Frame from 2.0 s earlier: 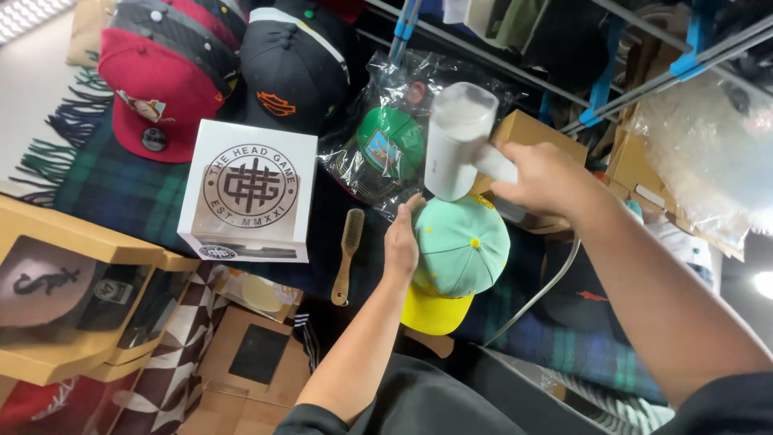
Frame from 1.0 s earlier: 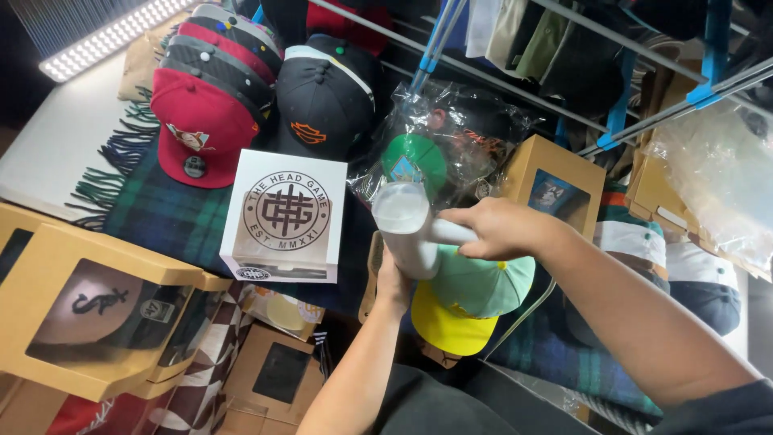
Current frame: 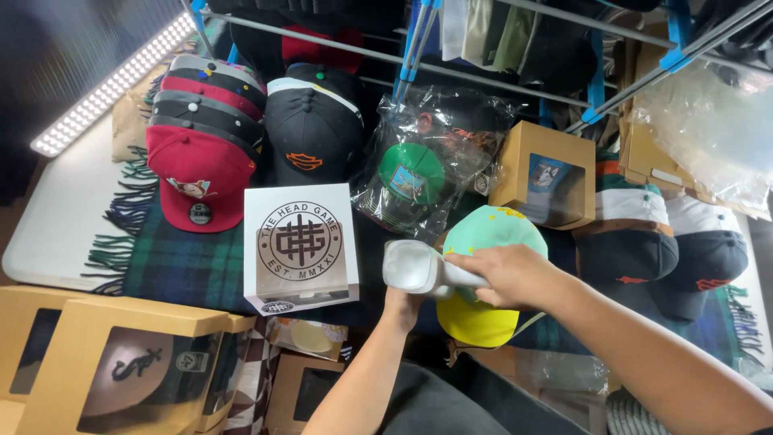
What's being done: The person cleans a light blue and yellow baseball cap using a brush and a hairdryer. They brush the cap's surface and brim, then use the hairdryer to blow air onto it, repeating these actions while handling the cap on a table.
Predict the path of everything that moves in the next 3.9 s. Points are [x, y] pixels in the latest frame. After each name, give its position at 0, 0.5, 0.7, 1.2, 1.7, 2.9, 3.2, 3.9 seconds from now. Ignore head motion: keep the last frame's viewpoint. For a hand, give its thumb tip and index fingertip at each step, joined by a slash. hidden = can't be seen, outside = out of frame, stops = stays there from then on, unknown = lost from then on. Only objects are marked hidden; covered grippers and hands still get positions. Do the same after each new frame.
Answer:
white handheld hairdryer: [422, 268] [424, 299] [432, 318] [456, 337] [472, 349] [475, 325] [472, 260] [499, 178]
left hand: [400, 249]/[424, 249] [408, 272]/[432, 274] [407, 280]/[430, 280] [426, 302]/[446, 299] [431, 324]/[454, 314] [435, 313]/[450, 302] [425, 303]/[450, 295] [421, 279]/[441, 279]
right hand: [479, 292]/[447, 257] [485, 319]/[450, 285] [492, 326]/[460, 304] [515, 340]/[484, 322] [531, 338]/[497, 331] [531, 317]/[504, 305] [525, 275]/[502, 244] [529, 223]/[529, 172]

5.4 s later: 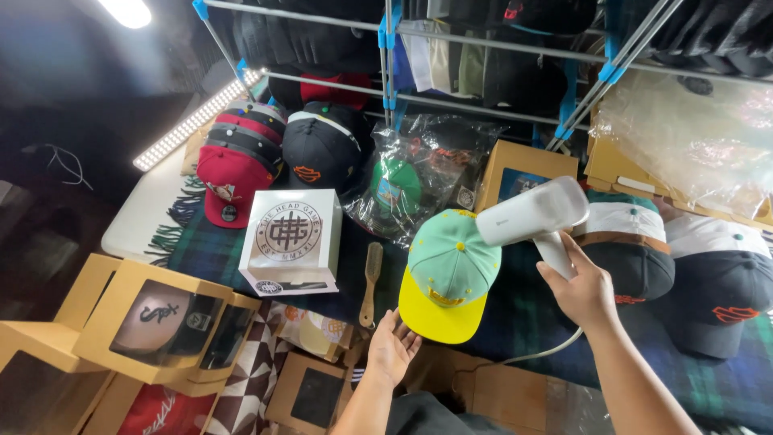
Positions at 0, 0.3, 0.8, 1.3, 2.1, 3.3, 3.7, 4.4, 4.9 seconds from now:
white handheld hairdryer: [536, 215] [545, 245] [557, 292] [526, 339] [422, 334] [453, 201] [504, 189] [551, 308] [534, 282]
wooden brush: [371, 282] [371, 282] [371, 282] [371, 282] [371, 282] hidden hidden [368, 273] [386, 246]
left hand: [391, 310]/[405, 307] [390, 311]/[407, 311] [399, 279]/[412, 289] [401, 274]/[417, 290] [391, 280]/[412, 295] [387, 214]/[407, 220] [425, 206]/[434, 212] [384, 286]/[361, 264] [378, 269]/[375, 242]
right hand: [544, 267]/[562, 233] [549, 298]/[571, 265] [535, 334]/[558, 316] [495, 370]/[519, 373] [419, 374]/[434, 361] [461, 244]/[473, 212] [503, 235]/[524, 205] [541, 341]/[542, 337] [510, 302]/[521, 309]

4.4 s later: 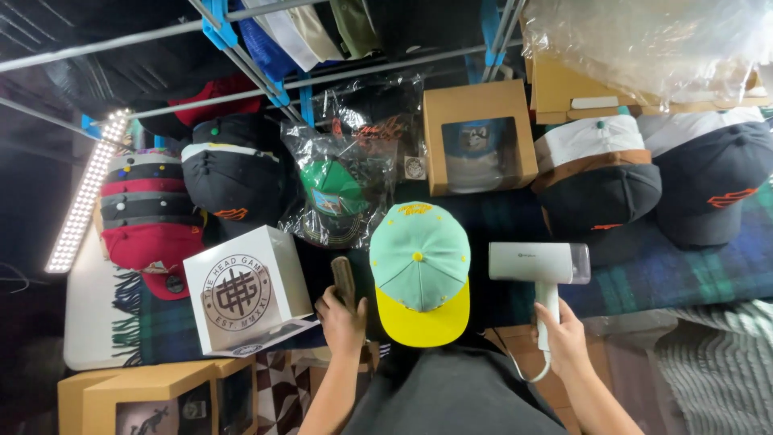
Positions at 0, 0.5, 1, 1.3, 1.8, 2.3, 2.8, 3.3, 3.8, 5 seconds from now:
white handheld hairdryer: [540, 265] [516, 237] [507, 234] [505, 223] stops
wooden brush: [345, 290] [345, 270] [358, 248] [346, 240] [353, 245] [357, 265] [354, 286] [383, 238] [384, 213] [458, 170]
left hand: [365, 302]/[333, 289] [347, 302]/[333, 274] [353, 275]/[350, 252] [342, 272]/[338, 245] [354, 279]/[346, 250] [365, 293]/[349, 268] [364, 320]/[349, 292] [363, 261]/[364, 238] [365, 223]/[374, 210] [481, 225]/[471, 221]
right hand: [538, 305]/[539, 296] [496, 270]/[511, 267] [478, 276]/[509, 258] [492, 268]/[517, 249] [499, 269]/[524, 246] [422, 251]/[427, 220] [426, 251]/[427, 222] [427, 251]/[437, 219] [439, 306]/[456, 283] [452, 312]/[449, 312]

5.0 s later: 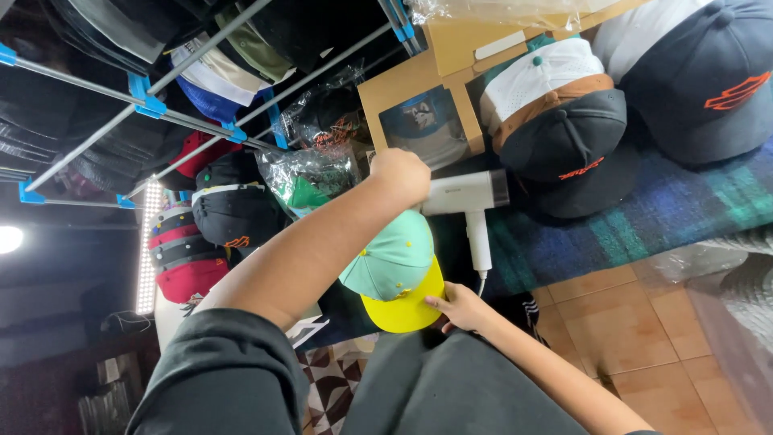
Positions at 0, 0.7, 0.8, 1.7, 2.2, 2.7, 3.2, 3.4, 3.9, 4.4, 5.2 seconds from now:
wooden brush: [372, 162] [453, 270] [451, 277] [430, 337] [348, 336] [429, 287] [421, 288] [425, 287] [378, 340] [359, 340] [453, 330]
left hand: [418, 207]/[413, 204] [455, 269]/[438, 257] [446, 254]/[435, 256] [421, 337]/[413, 347] [331, 362]/[341, 349] [414, 329]/[427, 298] [420, 309]/[422, 289] [422, 312]/[429, 301] [388, 371]/[375, 353] [377, 364]/[363, 349] [457, 364]/[446, 340]
right hand: [422, 295]/[429, 295] [427, 306]/[434, 298] [431, 307]/[434, 303] [495, 335]/[495, 327] [416, 258]/[412, 241] [340, 235]/[338, 214] stops

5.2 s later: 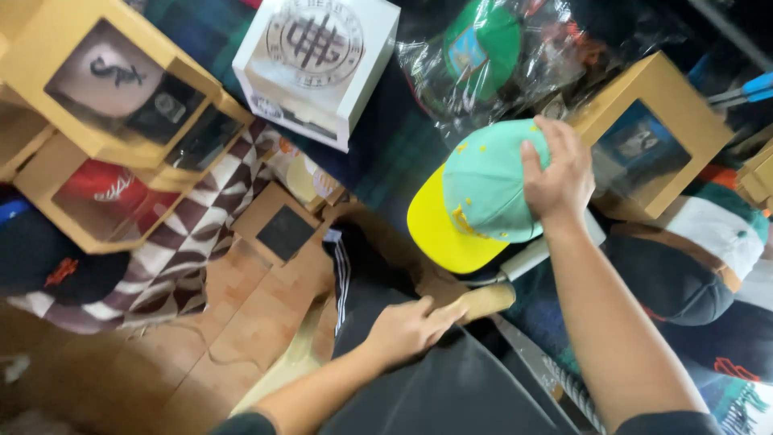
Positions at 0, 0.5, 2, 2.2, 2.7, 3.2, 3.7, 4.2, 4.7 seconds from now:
wooden brush: [476, 304] [400, 232] [433, 172] [469, 139] [460, 129] [481, 123] [568, 129] [580, 214] [552, 261]
left hand: [444, 324]/[463, 304] [374, 267]/[390, 248] [413, 208]/[415, 184] [440, 173]/[447, 147] [428, 148]/[441, 131] [450, 124]/[459, 122] [547, 104]/[549, 102] [590, 204]/[578, 204] [566, 265]/[562, 240]
right hand: [528, 143]/[535, 119] [523, 148]/[535, 122] [520, 149]/[533, 125] [524, 147]/[540, 124] [550, 163]/[554, 142] [477, 258]/[509, 251] [480, 272]/[517, 251] [479, 276]/[518, 249] [478, 274]/[495, 257]

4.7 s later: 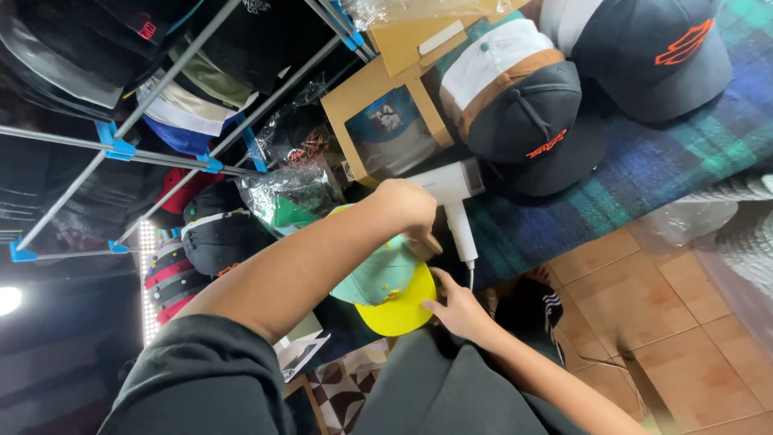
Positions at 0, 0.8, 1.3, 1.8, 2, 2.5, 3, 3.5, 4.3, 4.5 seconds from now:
wooden brush: [424, 243] [440, 268] [362, 197] [321, 224] [324, 236] [282, 238] [289, 292] [333, 315] [370, 298] [431, 304]
left hand: [426, 236]/[414, 225] [428, 269]/[421, 272] [343, 193]/[352, 187] [298, 254]/[308, 233] [308, 275]/[317, 276] [292, 275]/[283, 252] [318, 323]/[294, 308] [353, 348]/[334, 338] [348, 303]/[381, 289] [345, 304]/[378, 295]
right hand: [423, 301]/[428, 269] [415, 319]/[415, 319] [422, 320]/[418, 324] [414, 318]/[419, 308] [419, 317]/[425, 305] [422, 303]/[426, 298] [428, 298]/[434, 295] [396, 332]/[391, 318] [381, 316]/[398, 309] [448, 323]/[460, 314]

